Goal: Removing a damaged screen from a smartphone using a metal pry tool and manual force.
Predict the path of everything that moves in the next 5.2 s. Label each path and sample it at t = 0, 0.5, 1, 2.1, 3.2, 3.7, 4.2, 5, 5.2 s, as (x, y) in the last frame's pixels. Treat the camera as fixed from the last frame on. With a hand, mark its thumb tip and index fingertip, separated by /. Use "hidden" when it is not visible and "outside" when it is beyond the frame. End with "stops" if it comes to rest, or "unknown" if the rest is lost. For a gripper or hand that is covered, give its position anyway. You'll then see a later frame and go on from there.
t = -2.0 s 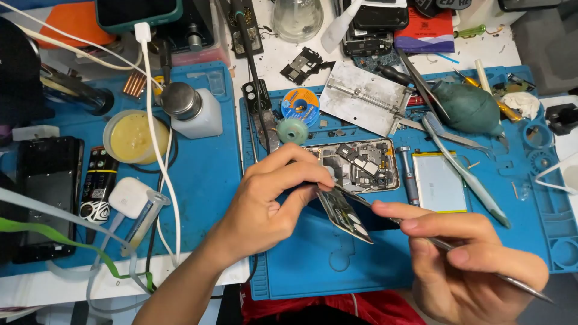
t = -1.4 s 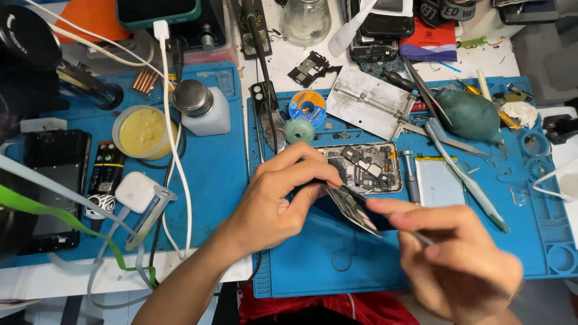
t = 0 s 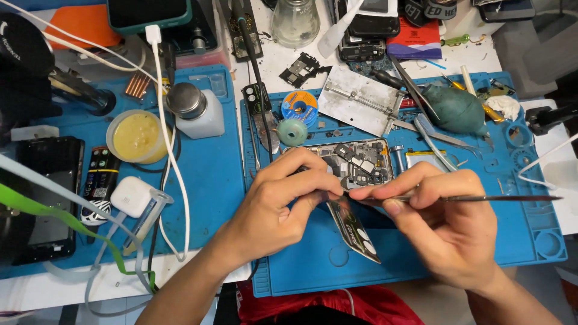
long metal pry tool: (452, 199) (446, 161) (446, 197) (478, 240) (429, 193) (409, 176) (410, 176) (426, 197) (432, 201)
thin pry card with black 'Curved' label: (352, 227) (348, 220) (354, 161) (341, 155) (339, 139) (326, 130) (321, 128) (352, 146) (362, 142)
black phone screen panel: (361, 209) (369, 202) (356, 203) (349, 200) (343, 207) (341, 203) (339, 200) (332, 209) (330, 202)
black and grey phone frame: (359, 200) (370, 197) (356, 195) (349, 193) (344, 196) (343, 192) (342, 189) stops
left hand: (326, 187)/(340, 190) (330, 183)/(342, 186) (352, 180)/(330, 167) (348, 186)/(309, 175) (323, 157)/(312, 160) (313, 149)/(304, 157) (307, 146)/(302, 156) (315, 163)/(323, 156) (323, 171)/(326, 141)
right hand: (393, 208)/(421, 207) (400, 181)/(423, 174) (393, 200)/(413, 199) (438, 232)/(443, 243) (376, 197)/(383, 174) (471, 298)/(445, 296) unknown

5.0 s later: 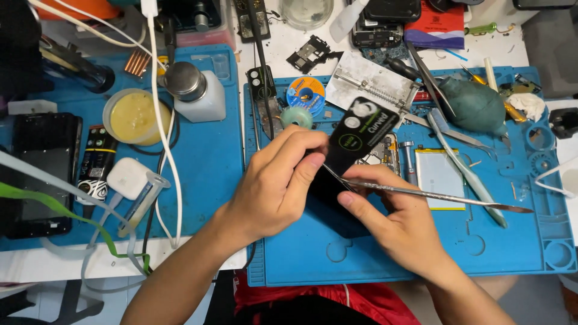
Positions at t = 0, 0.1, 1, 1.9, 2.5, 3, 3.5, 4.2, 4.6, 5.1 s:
long metal pry tool: (433, 196) (436, 201) (412, 268) (398, 255) (387, 254) (368, 264) (368, 277) stops
thin pry card with black 'Curved' label: (358, 137) (368, 134) (412, 173) (393, 166) (382, 163) (385, 164) (391, 165) (382, 164) (372, 159) (359, 164)
black phone screen panel: (332, 203) (330, 196) (326, 223) (317, 226) (314, 227) (309, 228) (310, 220) (317, 226) (319, 224) (325, 224)
black and grey phone frame: (338, 181) (341, 179) (328, 223) (319, 226) (316, 228) (311, 228) (312, 220) (319, 226) (321, 224) (327, 224)
left hand: (317, 154)/(326, 147) (324, 162)/(330, 131) (349, 189)/(350, 154) (345, 190)/(347, 156) (342, 192)/(343, 156) (338, 198)/(344, 159) (349, 197)/(335, 161) (357, 213)/(344, 171) (358, 216)/(346, 157) (360, 223)/(339, 148)
right hand: (344, 198)/(343, 176) (351, 196)/(353, 179) (380, 223)/(367, 207) (359, 181)/(357, 212) (357, 175)/(352, 201) (359, 180)/(356, 200) (367, 180)/(365, 184) (367, 190)/(368, 197) (366, 177)/(373, 192) (355, 180)/(363, 196)

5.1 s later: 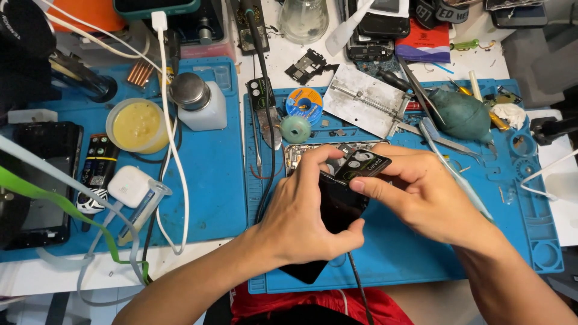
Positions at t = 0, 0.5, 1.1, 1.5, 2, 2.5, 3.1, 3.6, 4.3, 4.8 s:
long metal pry tool: (359, 283) (359, 283) (359, 283) (359, 283) (337, 256) (427, 248) (430, 250) (400, 269) (416, 268) (422, 284)
thin pry card with black 'Curved' label: (357, 168) (358, 172) (427, 145) (412, 173) stops
black phone screen panel: (325, 226) (326, 226) (311, 208) (310, 205) (306, 205) (303, 189) (307, 183) (307, 182) (308, 181) (312, 187)
black and grey phone frame: (327, 226) (328, 226) (313, 208) (312, 205) (309, 205) (315, 184) (317, 175) (317, 176) (317, 175) (320, 183)
left hand: (359, 224)/(338, 153) (356, 224)/(336, 154) (348, 194)/(316, 142) (342, 191)/(311, 140) (332, 180)/(301, 137) (308, 162)/(280, 131) (309, 154)/(279, 129) (311, 158)/(278, 133) (307, 158)/(278, 133) (309, 166)/(282, 135)
right hand: (353, 183)/(360, 199) (353, 183)/(353, 193) (425, 149)/(430, 140) (365, 269)/(369, 258) (343, 272)/(341, 248) (409, 220)/(403, 198) (387, 247)/(388, 241) (371, 266)/(376, 257) (377, 252)/(382, 262) (377, 265)/(384, 270)

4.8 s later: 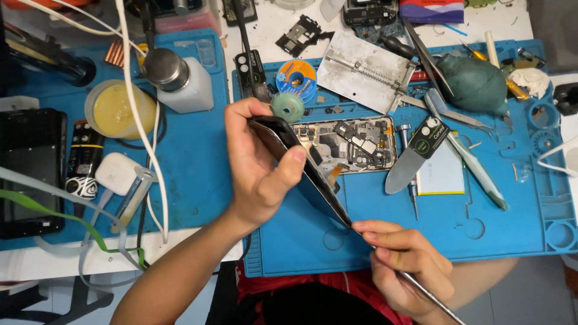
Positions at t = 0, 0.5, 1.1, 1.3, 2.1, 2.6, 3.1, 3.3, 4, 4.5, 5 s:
long metal pry tool: (417, 285) (400, 288) (537, 197) (537, 167) (549, 222) (563, 180) (520, 69) outside outside outside outside
black phone screen panel: (302, 173) (314, 197) (352, 244) (358, 251) (381, 249) (387, 244) (393, 242) (389, 253) (338, 228) (337, 181) (355, 179)
black and grey phone frame: (310, 169) (324, 193) (382, 239) (390, 246) (407, 245) (419, 235) (421, 236) (412, 253) (344, 220) (342, 191) (352, 177)
left hand: (297, 151)/(268, 116) (305, 171)/(290, 129) (383, 293)/(363, 187) (385, 305)/(362, 195) (407, 289)/(366, 198) (413, 281)/(372, 187) (416, 294)/(378, 183) (390, 311)/(386, 202) (349, 242)/(374, 220) (369, 188)/(374, 172) (383, 188)/(396, 181)
right hand: (375, 253)/(382, 258) (421, 311)/(408, 283) (490, 201)/(523, 149) (456, 202)/(458, 126) (434, 231)/(442, 193) (431, 209)/(449, 184) (433, 166)/(441, 139) (447, 186)/(465, 154) (433, 214)/(486, 191) (420, 160)/(464, 148) (448, 165)/(495, 157)

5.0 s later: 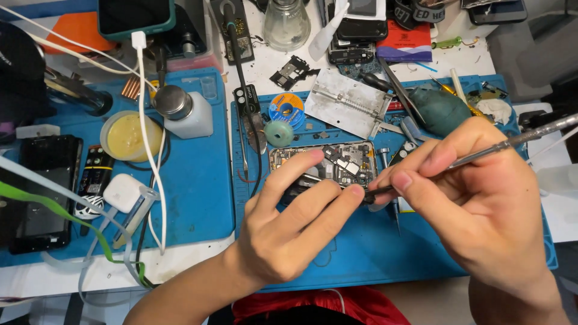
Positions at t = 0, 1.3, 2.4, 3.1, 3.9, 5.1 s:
long metal pry tool: (483, 153) (390, 266) (373, 283) (448, 265) (490, 162) (468, 167)
black phone screen panel: (321, 188) (285, 215) (279, 218) (276, 207) (322, 200) (291, 191)
black and grey phone frame: (318, 186) (281, 217) (261, 224) (256, 212) (306, 199) (274, 192)
left hand: (343, 195)/(353, 189) (319, 247)/(294, 211) (294, 247)/(273, 224) (299, 226)/(253, 200) (312, 143)/(329, 130) (273, 135)/(307, 123)
right hand: (400, 177)/(433, 169) (334, 254)/(354, 254) (324, 253)/(338, 266) (398, 242)/(415, 229) (498, 199)/(500, 185) unknown

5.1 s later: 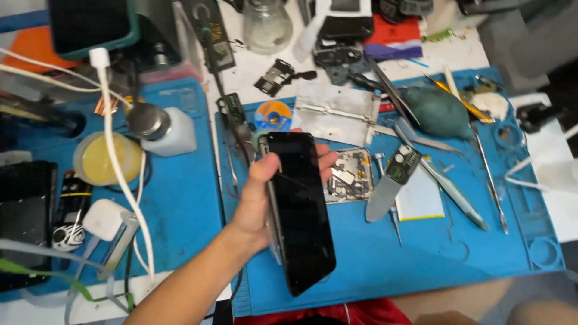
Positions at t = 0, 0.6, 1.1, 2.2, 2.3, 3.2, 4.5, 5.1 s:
black phone screen panel: (300, 211) (301, 196) (322, 187) (330, 149) (334, 147) (415, 101) (409, 83) (408, 83)
black and grey phone frame: (282, 213) (293, 195) (299, 189) (302, 168) (303, 165) (276, 163) (279, 197) (275, 174)
left hand: (278, 154)/(313, 134) (303, 178)/(295, 118) (314, 189)/(289, 112) (298, 172)/(261, 106) (300, 174)/(260, 103) (314, 199)/(254, 115) (336, 206)/(261, 171) (324, 197)/(258, 129)

